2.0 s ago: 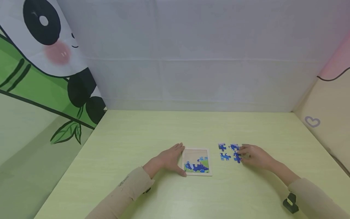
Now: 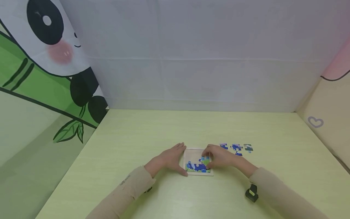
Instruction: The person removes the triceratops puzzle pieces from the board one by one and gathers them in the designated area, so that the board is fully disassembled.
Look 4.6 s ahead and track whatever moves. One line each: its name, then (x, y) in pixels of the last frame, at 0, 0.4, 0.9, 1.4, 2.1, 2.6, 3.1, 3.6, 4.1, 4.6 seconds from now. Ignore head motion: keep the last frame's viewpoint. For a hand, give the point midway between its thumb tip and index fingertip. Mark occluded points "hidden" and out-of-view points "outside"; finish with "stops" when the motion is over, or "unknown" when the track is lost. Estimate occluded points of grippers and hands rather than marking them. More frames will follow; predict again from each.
light blue and green puzzle piece: (205, 161) (205, 160) (205, 161) (206, 159) (228, 155) (247, 156) (251, 157) (252, 157) (252, 157) hidden
right hand: (198, 162) (198, 162) (199, 161) (201, 159) (223, 155) (242, 155) (246, 157) (245, 158) (244, 157) (221, 155)

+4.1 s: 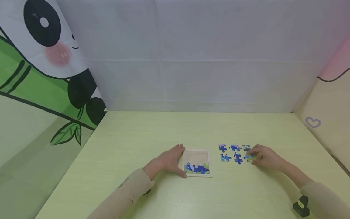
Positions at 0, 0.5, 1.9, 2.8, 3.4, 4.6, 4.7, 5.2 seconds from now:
blue puzzle piece with green corner: (188, 168) (188, 168) (188, 167) (188, 167) (190, 166) (226, 168) stops
right hand: (243, 158) (220, 156) (184, 167) (184, 165) (186, 161) (220, 164) stops

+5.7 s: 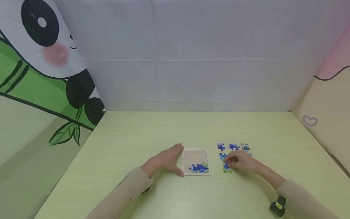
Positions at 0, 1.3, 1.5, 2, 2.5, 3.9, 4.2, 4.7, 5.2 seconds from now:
dark blue puzzle piece: (196, 168) (195, 167) (195, 167) (196, 167) (195, 167) (229, 160) (238, 163) (239, 167) (239, 168)
right hand: (220, 163) (190, 166) (190, 167) (191, 167) (190, 167) (225, 159) (233, 162) (233, 165) (234, 165)

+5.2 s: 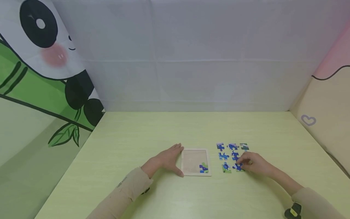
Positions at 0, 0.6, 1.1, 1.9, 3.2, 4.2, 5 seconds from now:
blue and green corner puzzle piece: (204, 168) (204, 168) (204, 168) (204, 168) (207, 167) (248, 167) (253, 166)
right hand: (233, 165) (227, 160) (203, 161) (197, 167) (202, 162) (241, 162) (245, 162)

